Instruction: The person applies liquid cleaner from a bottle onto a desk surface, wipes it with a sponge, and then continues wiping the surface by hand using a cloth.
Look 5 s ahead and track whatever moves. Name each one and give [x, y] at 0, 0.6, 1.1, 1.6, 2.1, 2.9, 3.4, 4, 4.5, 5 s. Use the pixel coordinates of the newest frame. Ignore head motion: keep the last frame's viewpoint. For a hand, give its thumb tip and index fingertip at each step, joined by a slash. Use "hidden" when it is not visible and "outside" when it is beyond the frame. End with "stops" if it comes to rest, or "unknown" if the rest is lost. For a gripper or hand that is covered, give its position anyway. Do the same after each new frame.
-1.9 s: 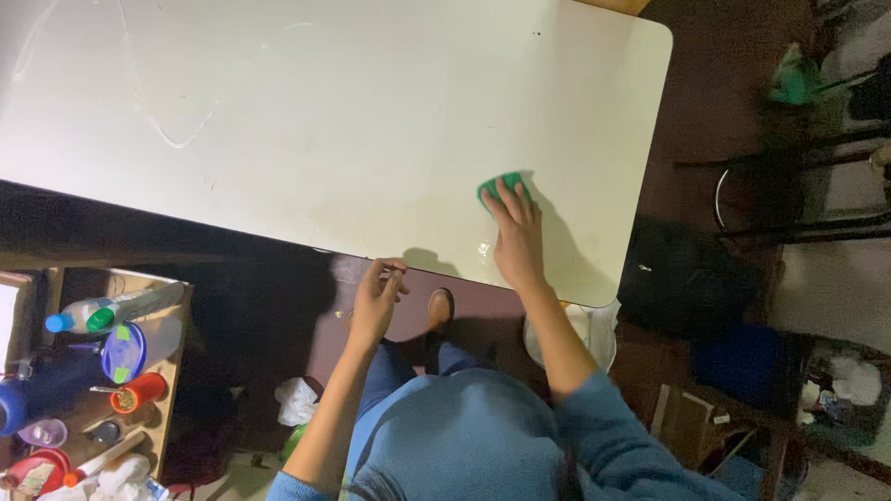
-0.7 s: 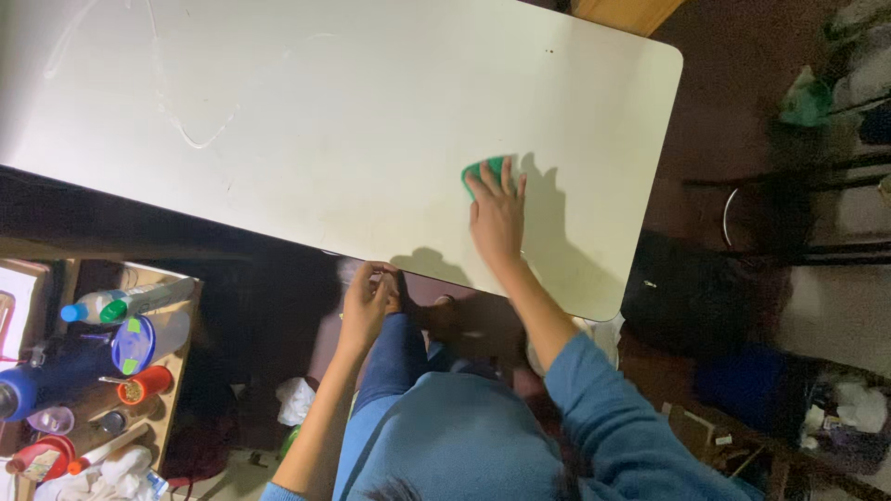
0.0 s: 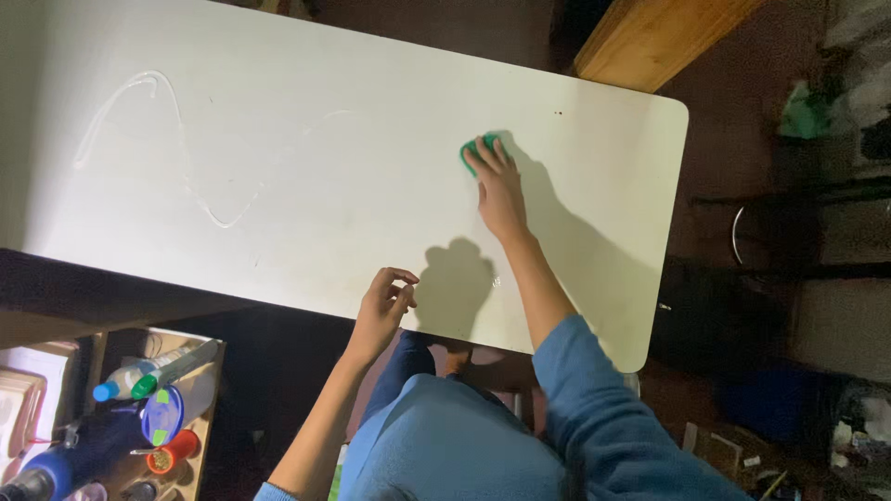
green sponge: [482, 153] [541, 142] [602, 140] [624, 136] [616, 103] [595, 104] [659, 111] [694, 131] [632, 270] [627, 161]
left hand: [408, 288]/[413, 283] [390, 287]/[397, 283] [414, 279]/[422, 280] [429, 272]/[437, 272] [410, 279]/[416, 278] [429, 278]/[435, 274] [426, 276]/[431, 274] [428, 283]/[434, 284] [450, 268]/[457, 268] [461, 277]/[469, 276]
right hand: [488, 178]/[472, 149] [544, 159]/[533, 132] [596, 154]/[590, 126] [615, 154]/[609, 123] [602, 123]/[610, 85] [593, 123]/[588, 90] [649, 127]/[649, 96] [685, 143]/[695, 109] [611, 298]/[628, 246] [613, 193]/[607, 155]

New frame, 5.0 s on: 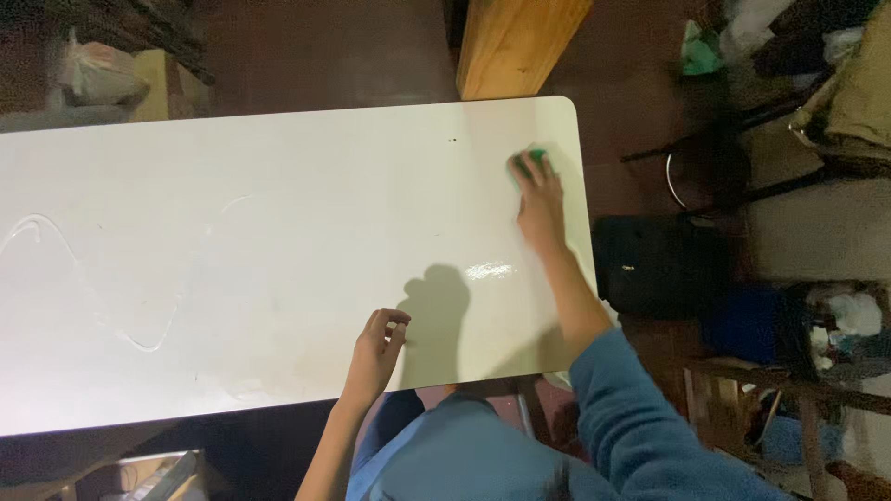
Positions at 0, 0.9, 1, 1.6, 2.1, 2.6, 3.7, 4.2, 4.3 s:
green sponge: [529, 164] [512, 165] [480, 217] [550, 164] [558, 268] [513, 253] [591, 332] [445, 332] [420, 324]
left hand: [400, 327]/[408, 323] [389, 330]/[396, 323] [387, 328]/[394, 321] [406, 347]/[414, 340] [422, 355]/[428, 349] [417, 368]/[423, 361] [412, 418]/[421, 408] [326, 451]/[339, 439] [316, 453]/[329, 441]
right hand: [526, 196]/[509, 164] [509, 193]/[492, 161] [487, 247]/[461, 215] [546, 194]/[533, 160] [554, 291]/[537, 259] [504, 284]/[487, 250] [577, 352]/[574, 319] [435, 372]/[426, 328] [410, 366]/[401, 322]

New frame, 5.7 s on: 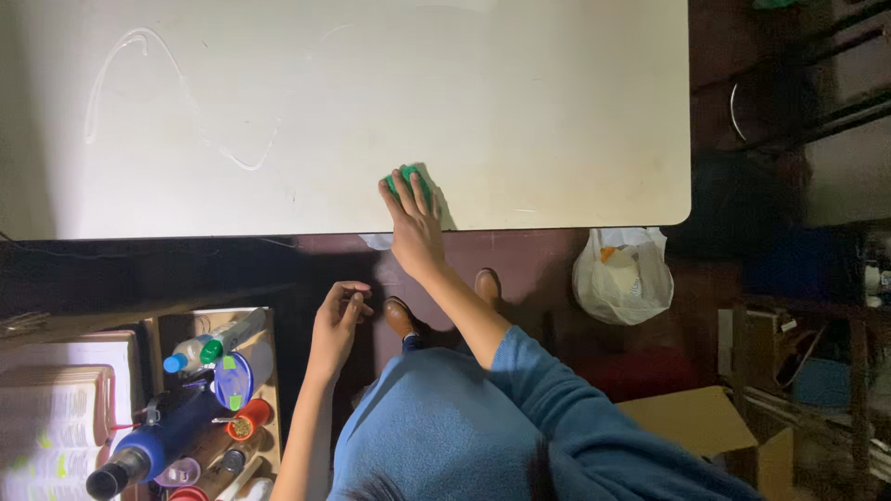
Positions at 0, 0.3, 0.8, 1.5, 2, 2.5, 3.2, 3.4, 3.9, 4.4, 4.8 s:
green sponge: [405, 184] [545, 185] [571, 133] [624, 149] [545, 186] [560, 179] [516, 101] [416, 110] [548, 24] [565, 102] [436, 84]
left hand: [359, 293]/[369, 290] [370, 281]/[378, 278] [384, 279]/[393, 275] [409, 259]/[418, 261] [377, 263]/[393, 270] [400, 256]/[415, 265] [428, 260]/[442, 264] [415, 278]/[431, 279] [385, 277]/[402, 279] [314, 273]/[339, 278] [319, 244]/[344, 247]
right hand: [407, 228]/[384, 185] [531, 222]/[522, 180] [552, 169]/[550, 127] [592, 164]/[601, 139] [505, 201]/[526, 173] [516, 201]/[534, 170] [477, 138]/[493, 98] [390, 160]/[392, 113] [502, 54]/[528, 14] [510, 114]/[551, 84] [390, 120]/[418, 75]

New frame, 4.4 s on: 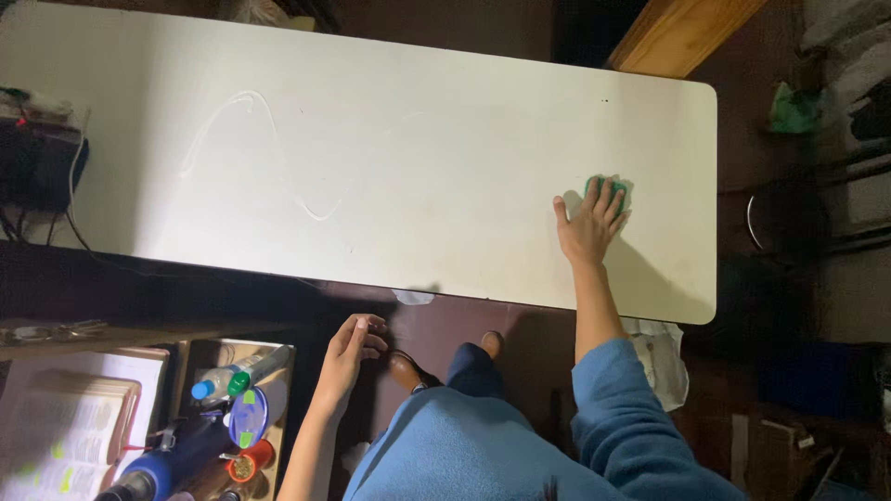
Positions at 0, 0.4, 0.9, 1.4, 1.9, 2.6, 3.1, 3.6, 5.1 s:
green sponge: [607, 193] [494, 163] [529, 84] [649, 107] [464, 101] [628, 86] [431, 58] [503, 62] [601, 111]
left hand: [365, 316]/[383, 324] [373, 290]/[392, 296] [390, 265]/[407, 271] [419, 241]/[432, 251] [406, 253]/[418, 259] [443, 229]/[453, 242] [386, 263]/[399, 267] [378, 269]/[393, 273] [335, 244]/[352, 255]
right hand: [557, 197]/[595, 177] [449, 188]/[478, 154] [492, 108]/[514, 75] [599, 108]/[637, 90] [427, 134]/[448, 94] [577, 95]/[616, 72] [393, 93]/[411, 51] [466, 89]/[485, 53] [556, 117]/[591, 98]

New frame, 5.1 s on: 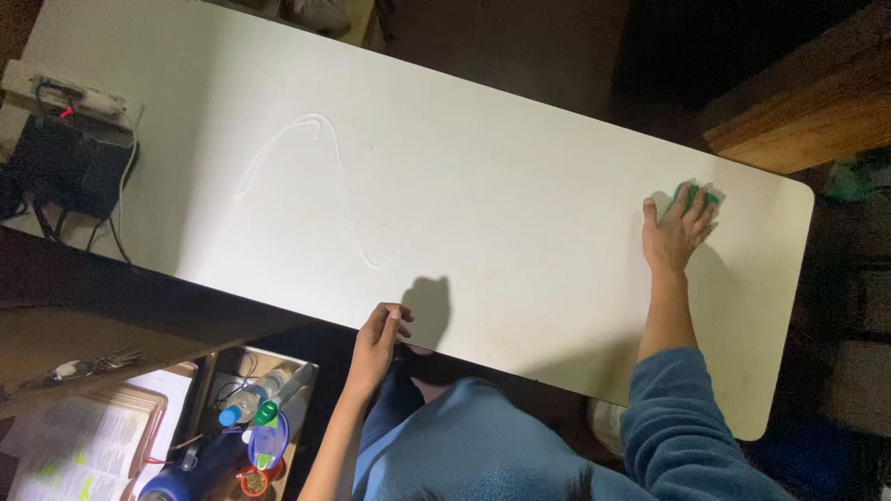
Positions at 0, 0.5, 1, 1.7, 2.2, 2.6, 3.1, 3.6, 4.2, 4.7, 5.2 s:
green sponge: [695, 202] [507, 152] [539, 168] [574, 164] [441, 237] [457, 162] [556, 241] [585, 148] [396, 259] [408, 215] [509, 247]
left hand: [396, 308]/[408, 317] [364, 309]/[378, 315] [360, 312]/[375, 317] [346, 327]/[362, 330] [331, 338]/[349, 338] [327, 338]/[346, 337] [349, 314]/[365, 317] [350, 312]/[366, 316] [305, 311]/[322, 317] [267, 320]/[289, 323] [299, 356]/[319, 357]
right hand: [643, 198]/[685, 182] [471, 183]/[492, 146] [508, 194]/[519, 158] [536, 181]/[551, 147] [430, 274]/[422, 233] [428, 197]/[437, 159] [517, 271]/[534, 234] [540, 158]/[568, 134] [377, 297]/[377, 258] [367, 249]/[392, 207] [456, 267]/[489, 232]

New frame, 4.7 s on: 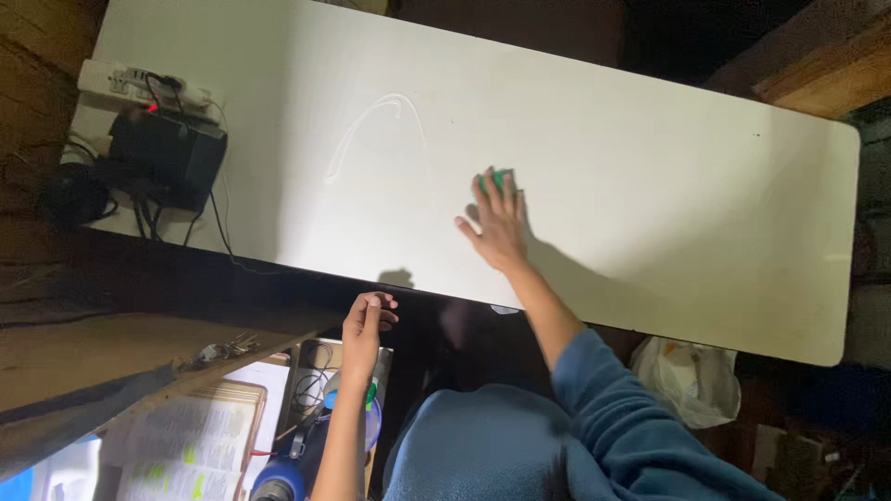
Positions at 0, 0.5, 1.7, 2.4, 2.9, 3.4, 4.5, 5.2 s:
green sponge: [494, 186] [594, 208] [439, 220] [768, 287] [548, 253] [601, 276] [627, 281] [700, 289]
left hand: [374, 297]/[391, 300] [407, 330]/[422, 330] [374, 385]/[390, 382] [444, 346]/[454, 350] [416, 349]/[430, 352] [448, 338]/[458, 345] [471, 368]/[482, 373] [473, 358]/[484, 362]
right hand: [456, 223]/[475, 182] [544, 233]/[571, 196] [390, 255]/[417, 213] [729, 273]/[766, 266] [488, 273]/[533, 240] [544, 288]/[581, 259] [570, 291]/[610, 265] [647, 285]/[682, 263]

